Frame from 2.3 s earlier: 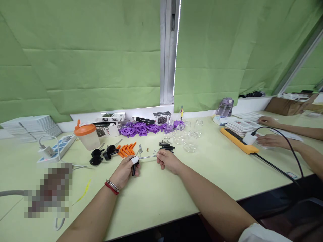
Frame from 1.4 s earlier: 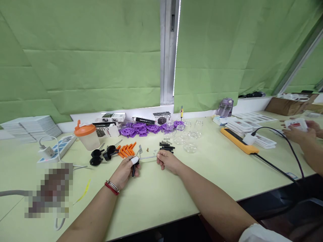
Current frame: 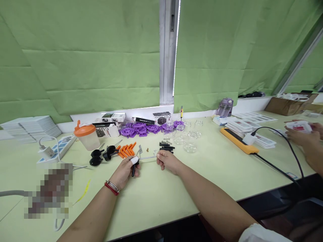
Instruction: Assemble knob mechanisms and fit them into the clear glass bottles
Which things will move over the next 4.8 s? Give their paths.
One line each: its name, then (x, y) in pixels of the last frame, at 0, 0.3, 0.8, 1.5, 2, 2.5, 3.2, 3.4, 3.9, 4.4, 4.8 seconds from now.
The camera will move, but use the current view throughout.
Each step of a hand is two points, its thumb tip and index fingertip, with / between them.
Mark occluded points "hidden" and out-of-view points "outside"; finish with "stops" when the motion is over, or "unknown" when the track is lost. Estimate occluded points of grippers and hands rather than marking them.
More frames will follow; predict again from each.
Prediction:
black knob with metal shaft: (134, 162) (134, 162) (135, 162) (135, 167) (115, 170) (99, 173) hidden hidden hidden hidden (96, 179)
black knob with metal shaft: (111, 149) (111, 149) (111, 149) (111, 149) (111, 149) (111, 149) (111, 147) (111, 146) (112, 145) (119, 142) (141, 164)
left hand: (138, 157)/(138, 160) (138, 157)/(138, 160) (138, 158)/(138, 160) (140, 166)/(141, 163) (118, 168)/(120, 171) (106, 172)/(107, 171) (119, 148)/(114, 145) (121, 149)/(115, 149) (119, 147)/(112, 146) (128, 144)/(120, 136) (144, 176)/(146, 158)
right hand: (156, 155)/(158, 160) (157, 155)/(158, 160) (156, 155)/(158, 160) (155, 157)/(157, 162) (152, 162)/(153, 167) (152, 161)/(153, 166) (152, 161)/(153, 166) (152, 161)/(153, 167) (153, 161)/(153, 166) (153, 160)/(153, 165) (158, 150)/(157, 156)

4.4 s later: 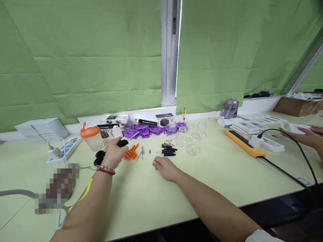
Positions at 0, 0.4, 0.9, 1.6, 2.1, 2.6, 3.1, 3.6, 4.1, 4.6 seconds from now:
black knob with metal shaft: (122, 143) (143, 165) (144, 167) (139, 170) stops
left hand: (130, 145)/(123, 137) (146, 178)/(148, 160) (147, 165)/(148, 162) (143, 170)/(144, 170) (143, 170)/(144, 170) (140, 167)/(142, 168) stops
right hand: (154, 162)/(155, 166) (160, 152)/(159, 157) (157, 158)/(157, 162) (150, 153)/(151, 153) (151, 154)/(150, 154) (162, 158)/(162, 156) (162, 162)/(163, 161) (162, 161)/(163, 161) (162, 162)/(162, 162) (161, 161)/(163, 164)

